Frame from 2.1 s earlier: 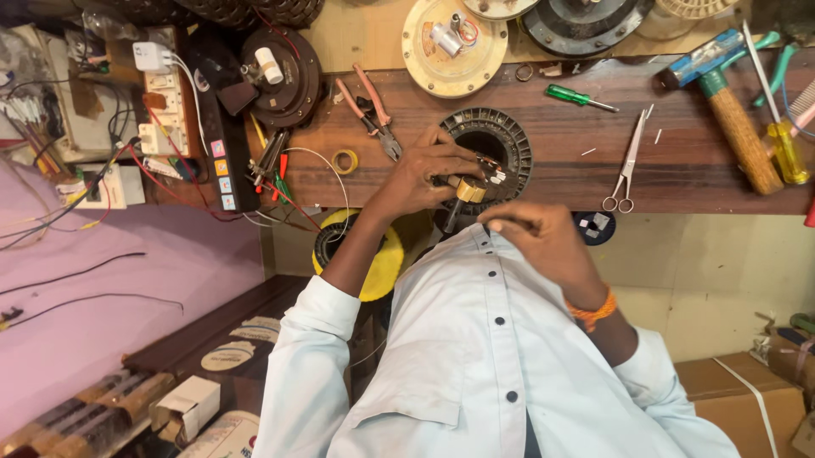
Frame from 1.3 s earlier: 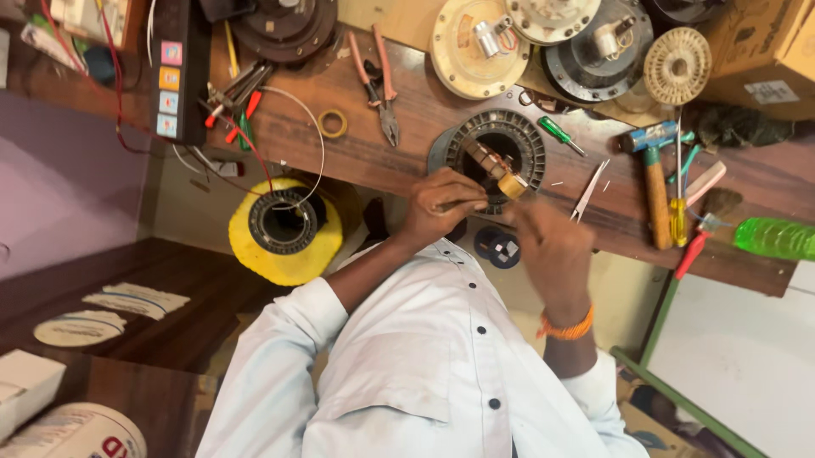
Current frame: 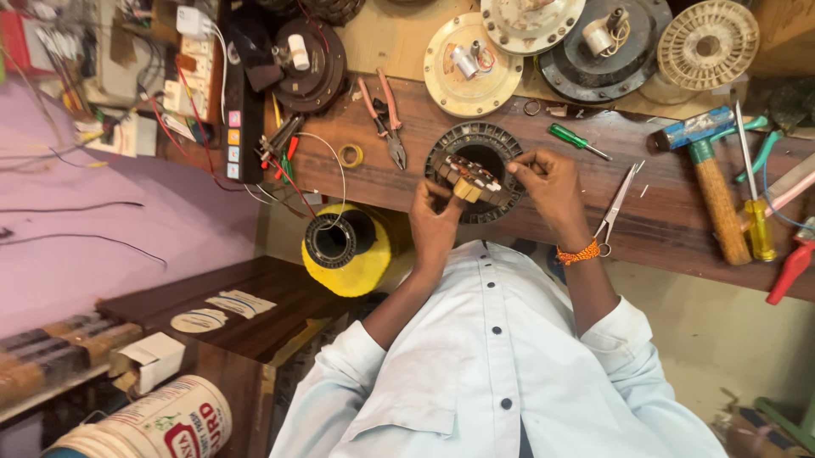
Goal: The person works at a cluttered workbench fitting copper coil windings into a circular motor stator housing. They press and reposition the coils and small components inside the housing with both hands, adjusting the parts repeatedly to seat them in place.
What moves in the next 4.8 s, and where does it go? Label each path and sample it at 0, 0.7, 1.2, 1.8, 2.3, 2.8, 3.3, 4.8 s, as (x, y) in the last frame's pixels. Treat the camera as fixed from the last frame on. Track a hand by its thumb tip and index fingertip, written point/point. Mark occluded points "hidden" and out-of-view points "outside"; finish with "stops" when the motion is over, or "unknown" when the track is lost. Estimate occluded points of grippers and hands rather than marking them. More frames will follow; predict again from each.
motor stator with copper coils and shaft: (469, 181) (457, 193) (463, 193) (493, 186) (499, 182) (503, 178) (502, 179) (496, 186)
left hand: (464, 191)/(447, 194) (438, 207)/(453, 181) (443, 199)/(462, 182) (478, 195)/(496, 174) (482, 189)/(503, 169) (484, 185)/(504, 168) (488, 184)/(506, 165) (485, 200)/(502, 178)
right hand: (511, 166)/(513, 168) (517, 177)/(517, 173) (520, 223)/(514, 218) (504, 234)/(504, 230) (521, 240)/(519, 237) (513, 233)/(515, 230) (503, 237)/(504, 229) (485, 242)/(485, 232)

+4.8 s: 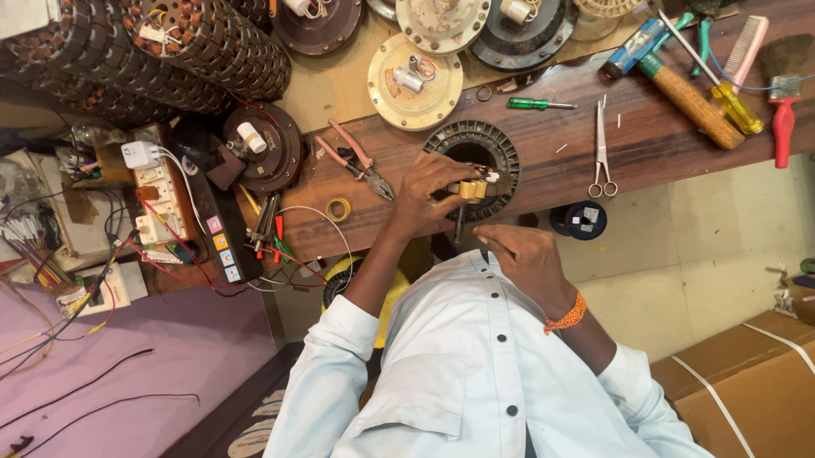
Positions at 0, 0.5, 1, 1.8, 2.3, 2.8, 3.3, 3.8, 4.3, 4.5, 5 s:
motor stator with copper coils and shaft: (470, 182) (471, 183) (472, 181) (477, 176) (484, 175) (470, 154) (452, 165) (435, 199) (448, 194) (455, 190) (466, 190)
left hand: (466, 199)/(472, 172) (471, 202)/(474, 174) (474, 200)/(475, 173) (477, 195)/(481, 168) (481, 199)/(474, 171) (494, 182)/(490, 181) (457, 180)/(454, 181) (439, 217)/(416, 204) (455, 219)/(450, 195) (461, 219)/(460, 192) (465, 236)/(477, 227)
right hand: (485, 236)/(481, 228) (483, 236)/(477, 228) (486, 228)/(479, 220) (487, 232)/(473, 223) (514, 235)/(490, 224) (491, 159)/(489, 153) (466, 132)/(467, 130) (476, 168)/(475, 169) (482, 224)/(477, 222) (472, 233)/(469, 225) (477, 231)/(475, 231)

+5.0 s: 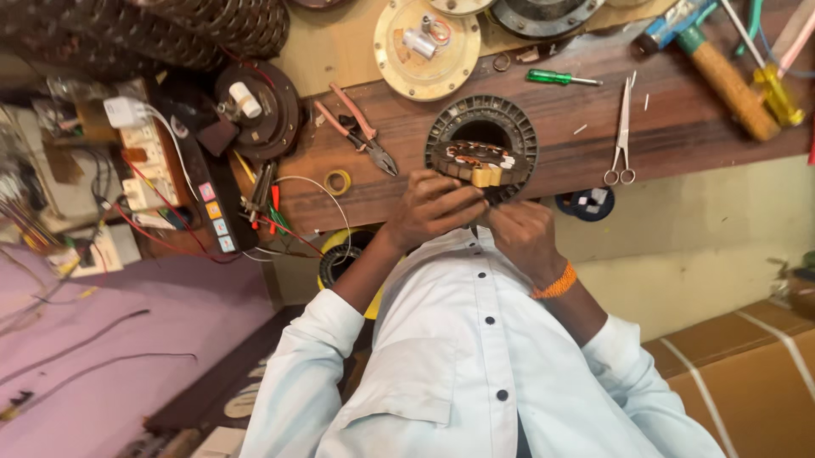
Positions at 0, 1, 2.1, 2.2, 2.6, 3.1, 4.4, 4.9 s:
motor stator with copper coils and shaft: (476, 165) (483, 166) (487, 162) (490, 156) (498, 148) (482, 159) (486, 147) (497, 134)
left hand: (471, 215)/(485, 207) (490, 187)/(459, 177) (501, 212)/(492, 205) (502, 201)/(491, 196) (498, 176)/(492, 174) (483, 181)/(455, 175) (499, 199)/(488, 197) (502, 163)/(495, 166)
right hand: (484, 210)/(482, 211) (521, 131)/(524, 126) (501, 235)/(502, 229) (515, 229)/(514, 220) (524, 122)/(526, 120) (532, 108)/(535, 107) (497, 219)/(495, 208) (502, 107)/(497, 98)

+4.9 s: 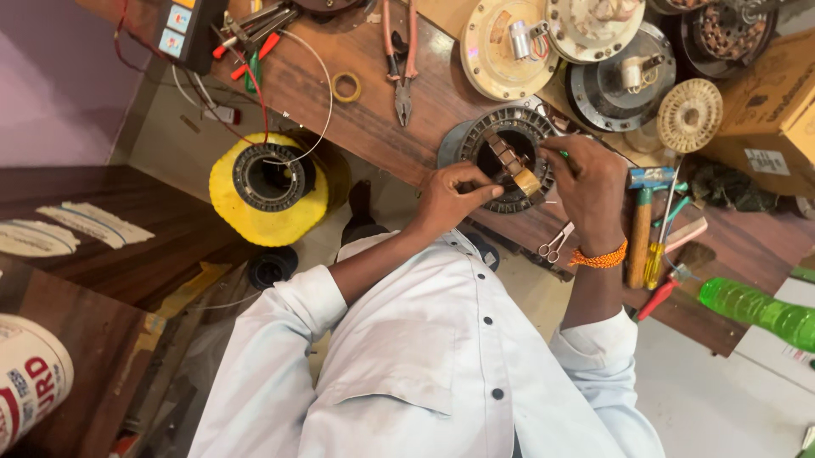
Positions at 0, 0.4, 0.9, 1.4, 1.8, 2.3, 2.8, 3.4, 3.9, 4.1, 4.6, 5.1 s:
motor stator with copper coils and shaft: (512, 167) (493, 163) (475, 174) (480, 176) (485, 175) (503, 168) (481, 169) (481, 175) (496, 174) (495, 172) (508, 168) (499, 166)
left hand: (499, 191)/(489, 189) (488, 175)/(472, 169) (441, 177)/(498, 129) (446, 177)/(492, 155) (455, 222)/(461, 209) (478, 195)/(475, 192) (465, 181)/(453, 165) (453, 180)/(512, 139) (464, 184)/(488, 182) (465, 228)/(471, 213) (484, 189)/(477, 184) (491, 188)/(483, 186)
right hand: (543, 150)/(547, 141) (550, 157)/(560, 155) (519, 221)/(514, 214) (468, 226)/(461, 219) (471, 234)/(470, 227) (540, 162)/(542, 154) (531, 161)/(532, 160) (515, 232)/(513, 222) (459, 226)/(456, 215) (470, 232)/(471, 224) (553, 161)/(555, 159) (526, 165)/(526, 162)

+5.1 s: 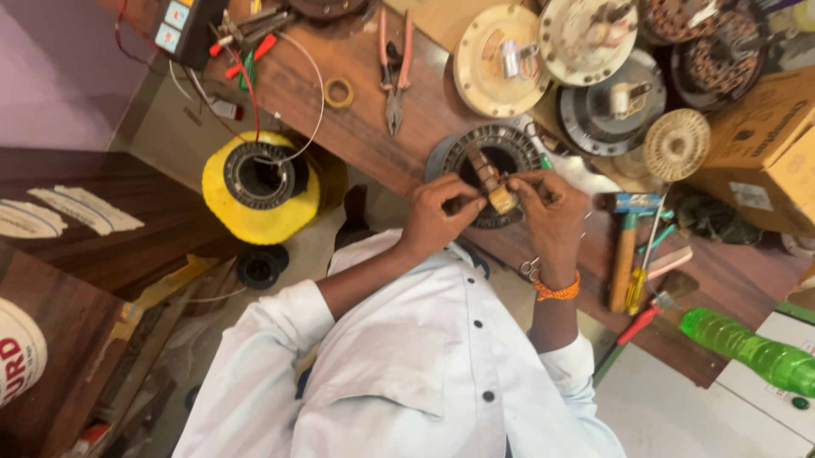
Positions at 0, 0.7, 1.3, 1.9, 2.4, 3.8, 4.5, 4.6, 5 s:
motor stator with copper coils and shaft: (490, 181) (482, 180) (475, 190) (482, 194) (491, 178) (477, 189) (489, 191) stops
left hand: (480, 202)/(473, 200) (473, 197)/(479, 170) (457, 191)/(488, 184) (460, 191)/(485, 188) (472, 210)/(469, 206) (453, 189)/(496, 165) (471, 192)/(499, 172) (474, 194)/(502, 174) (468, 187)/(496, 183)
right hand: (516, 182)/(517, 179) (514, 171)/(518, 170) (497, 230)/(499, 224) (465, 222)/(463, 223) (516, 197)/(521, 196) (494, 225)/(490, 221) (494, 235)/(495, 228) (494, 232)/(495, 225) (469, 220)/(468, 213)

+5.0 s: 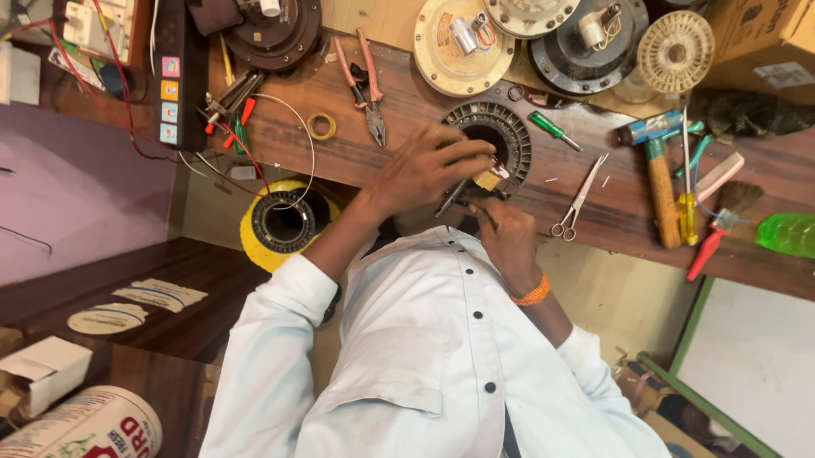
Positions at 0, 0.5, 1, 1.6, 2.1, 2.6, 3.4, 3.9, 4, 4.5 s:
motor stator with copper coils and shaft: (484, 169) (476, 152) (478, 154) (462, 169) (463, 163) (477, 155) (469, 162) (460, 172) (461, 171) (472, 170)
left hand: (462, 175)/(485, 163) (469, 191)/(464, 189) (470, 167)/(461, 163) (446, 181)/(477, 125) (450, 195)/(456, 185) (477, 193)/(469, 191) (460, 173)/(441, 170) (442, 185)/(477, 127) (442, 183)/(479, 125) (460, 183)/(484, 160)
right hand: (474, 206)/(472, 199) (497, 179)/(496, 175) (509, 136)/(514, 133) (501, 196)/(494, 191) (465, 206)/(462, 202) (504, 197)/(502, 190) (509, 138)/(513, 138) (505, 198)/(502, 191) (497, 208)/(493, 200) (472, 212)/(465, 206)

